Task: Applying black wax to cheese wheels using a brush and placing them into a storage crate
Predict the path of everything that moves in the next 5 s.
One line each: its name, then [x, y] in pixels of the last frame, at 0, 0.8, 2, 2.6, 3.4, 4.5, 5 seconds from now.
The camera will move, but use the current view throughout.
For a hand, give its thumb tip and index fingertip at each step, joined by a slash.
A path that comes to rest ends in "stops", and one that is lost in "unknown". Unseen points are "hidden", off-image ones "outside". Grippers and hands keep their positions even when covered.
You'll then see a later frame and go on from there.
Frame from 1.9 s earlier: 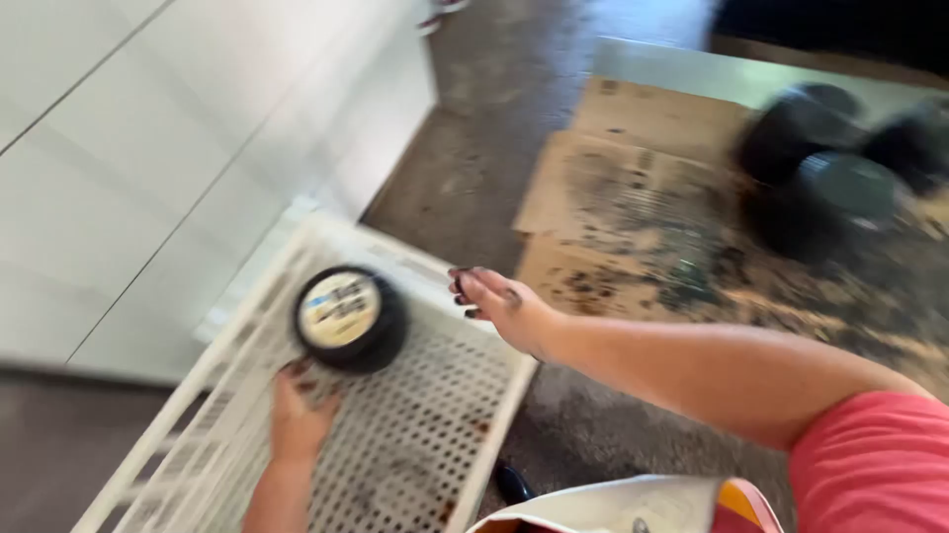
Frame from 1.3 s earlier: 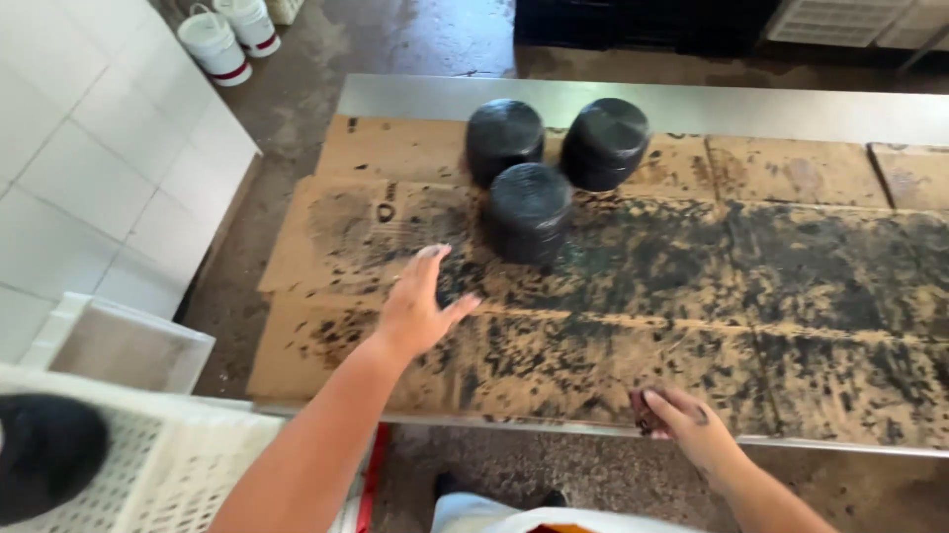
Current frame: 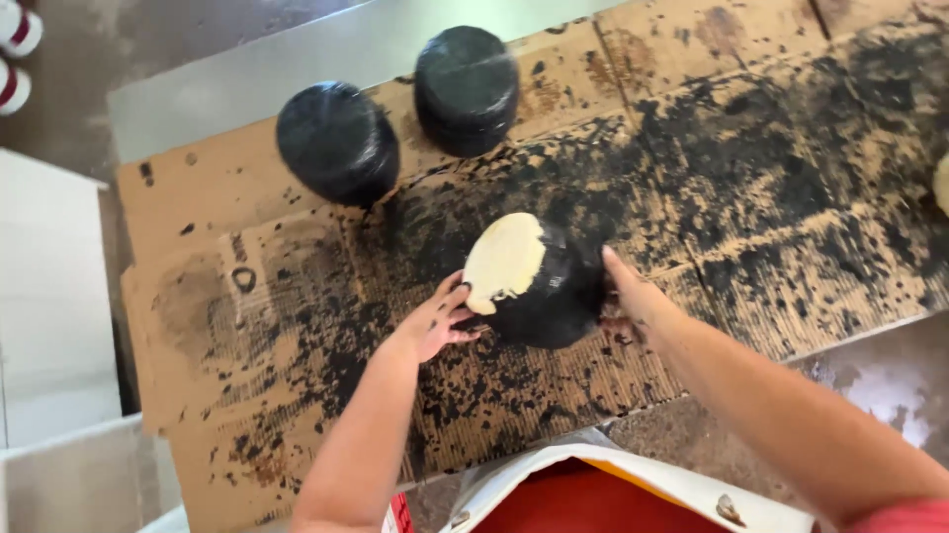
black-waxed cheese wheel: [534, 281] outside outside stops
left hand: [467, 290]/[469, 273] outside outside outside outside outside outside
right hand: [596, 246]/[598, 261] outside outside outside outside outside outside

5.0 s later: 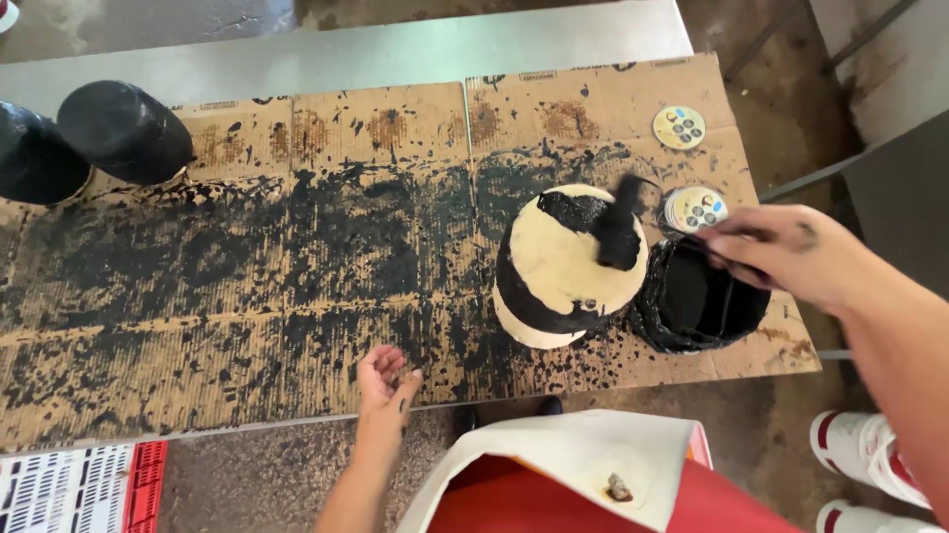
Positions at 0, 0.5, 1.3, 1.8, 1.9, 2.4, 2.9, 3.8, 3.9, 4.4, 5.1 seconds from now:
small wax roller with black handle: [652, 219] [636, 267] [588, 272] [571, 206] [610, 175] [528, 216] [656, 200] [546, 210] [549, 215] [521, 233] [568, 208]
left hand: [416, 372]/[389, 346] [410, 353]/[390, 325] [381, 339]/[372, 313] [372, 340]/[365, 316] [367, 339]/[360, 318] [383, 338]/[371, 325] [399, 331]/[382, 322] [450, 321]/[425, 306] [447, 326]/[422, 311] [443, 347]/[416, 326] [452, 331]/[431, 311]
right hand: [713, 243]/[698, 240] [687, 309]/[681, 300] [607, 312]/[603, 289] [615, 241]/[609, 231] [656, 217]/[655, 203] [583, 202]/[569, 197] [707, 199]/[699, 187] [606, 213]/[591, 211] [618, 219]/[596, 217] [579, 236]/[555, 223] [629, 229]/[608, 213]

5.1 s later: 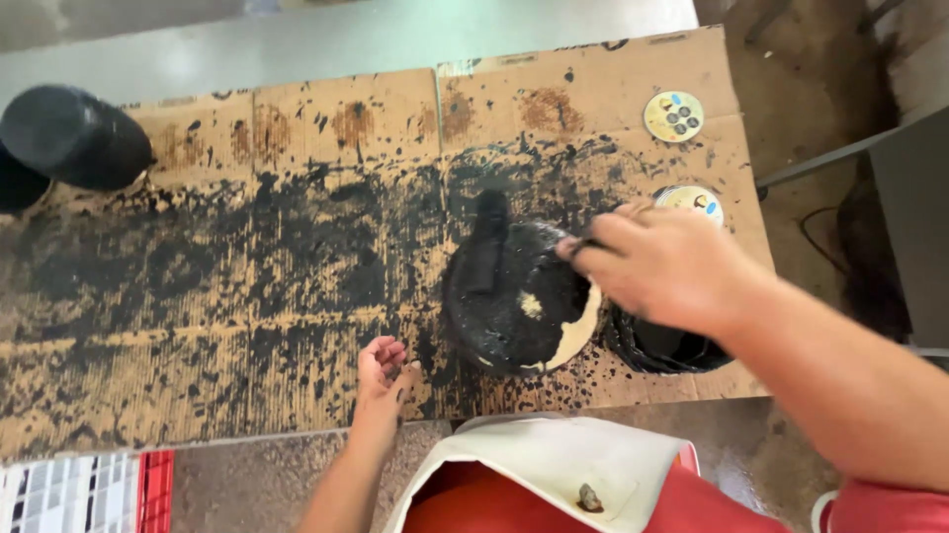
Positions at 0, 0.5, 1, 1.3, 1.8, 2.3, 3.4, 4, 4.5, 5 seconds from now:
black-waxed cheese wheel: [522, 298] [514, 295] [514, 297] [508, 294] [507, 312] [524, 304] stops
small wax roller with black handle: [522, 244] [624, 275] [630, 311] [627, 317] [583, 251] [614, 254] [605, 359] [576, 397] [600, 397] [600, 378]
left hand: [411, 364]/[392, 338] [412, 338]/[416, 305] [400, 264]/[437, 244] [408, 254]/[445, 238] [463, 371]/[441, 284] [535, 396]/[444, 307] [441, 416]/[408, 326] [357, 462]/[353, 382] [387, 440]/[374, 371] [452, 421]/[426, 341]
right hand: [591, 269]/[566, 251] [668, 305]/[663, 280] [679, 345]/[683, 342] [667, 350]/[665, 348] [627, 288]/[627, 282] [671, 294]/[671, 284] [675, 397]/[643, 364] [632, 473]/[630, 496] [663, 459]/[651, 460] [633, 427]/[645, 443]

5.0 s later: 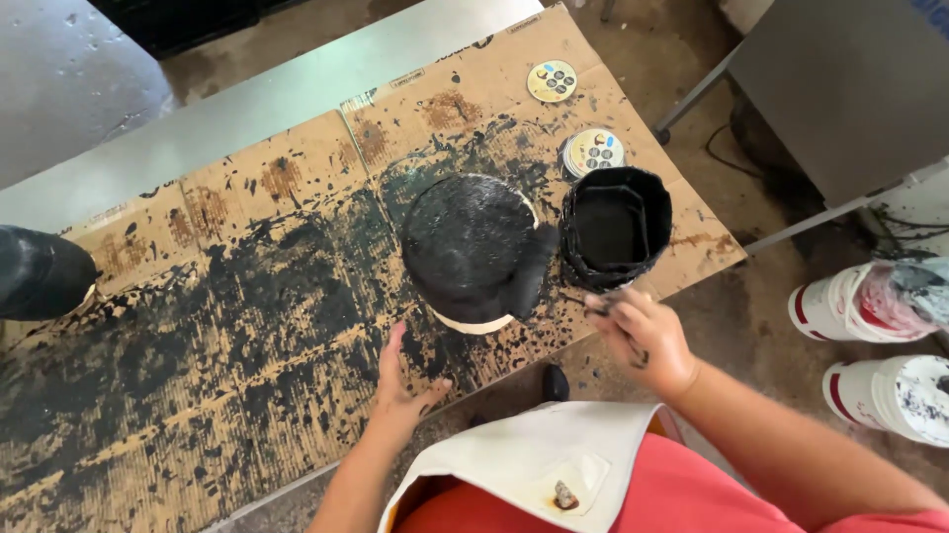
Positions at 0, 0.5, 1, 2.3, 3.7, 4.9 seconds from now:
small wax roller with black handle: [555, 284] [542, 205] [526, 191] [665, 237] [652, 276] [652, 276]
round printed cheese label: [595, 152] [595, 152] [595, 152] [595, 152] [606, 143] [472, 237]
left hand: [448, 380]/[403, 323] [478, 329]/[407, 294] [484, 322]/[405, 295] [444, 340]/[397, 301] [467, 401]/[401, 372] [473, 298]/[441, 256]
right hand: [598, 316]/[611, 324] [579, 231]/[580, 235] [566, 214]/[564, 212] [699, 252]/[697, 245] [616, 130]/[633, 125] [499, 205]/[491, 202]

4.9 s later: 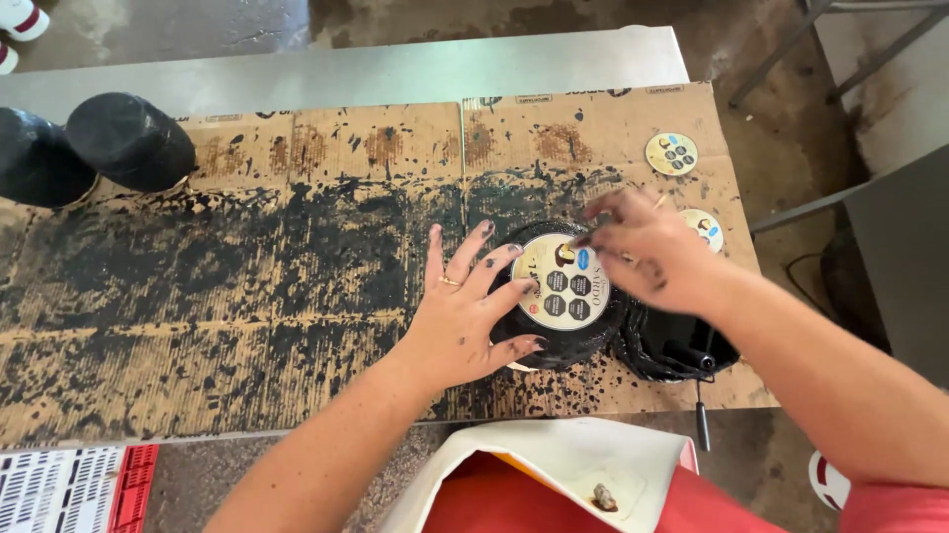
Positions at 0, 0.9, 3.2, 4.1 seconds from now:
black-waxed cheese wheel: [552, 293] [552, 293] [175, 433] outside
round printed cheese label: [560, 281] [544, 277] [140, 442] outside
left hand: [546, 344]/[527, 289] [438, 313]/[452, 259] outside outside
right hand: [598, 261]/[590, 255] [594, 256]/[589, 253] [221, 337]/[226, 350] outside

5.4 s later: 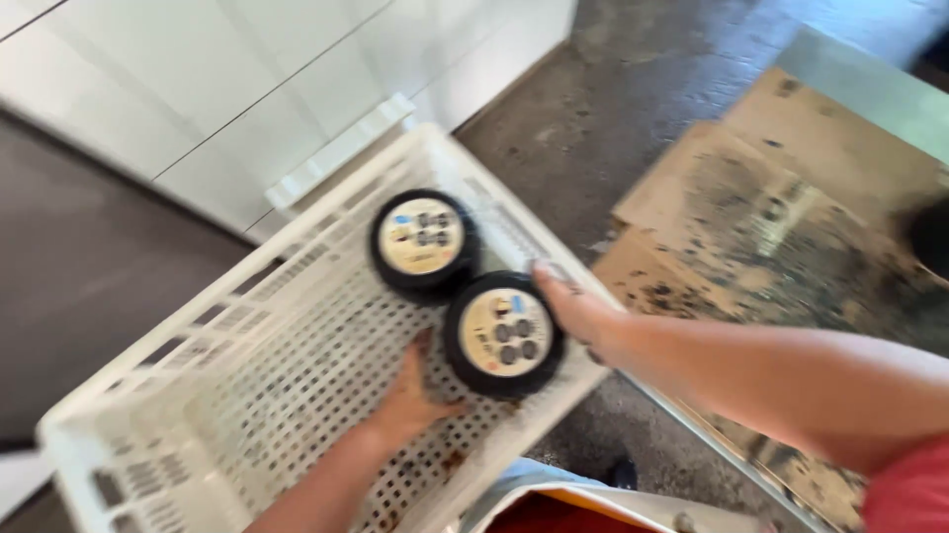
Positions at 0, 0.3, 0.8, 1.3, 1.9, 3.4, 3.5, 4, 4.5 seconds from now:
black-waxed cheese wheel: [931, 240] [931, 240] [931, 240] outside [915, 354] outside outside outside outside
left hand: [468, 406]/[426, 332] [420, 335]/[400, 296] outside outside outside/[895, 301] outside outside outside outside
right hand: [537, 259]/[540, 283] [793, 429]/[736, 330] outside outside outside outside outside outside outside

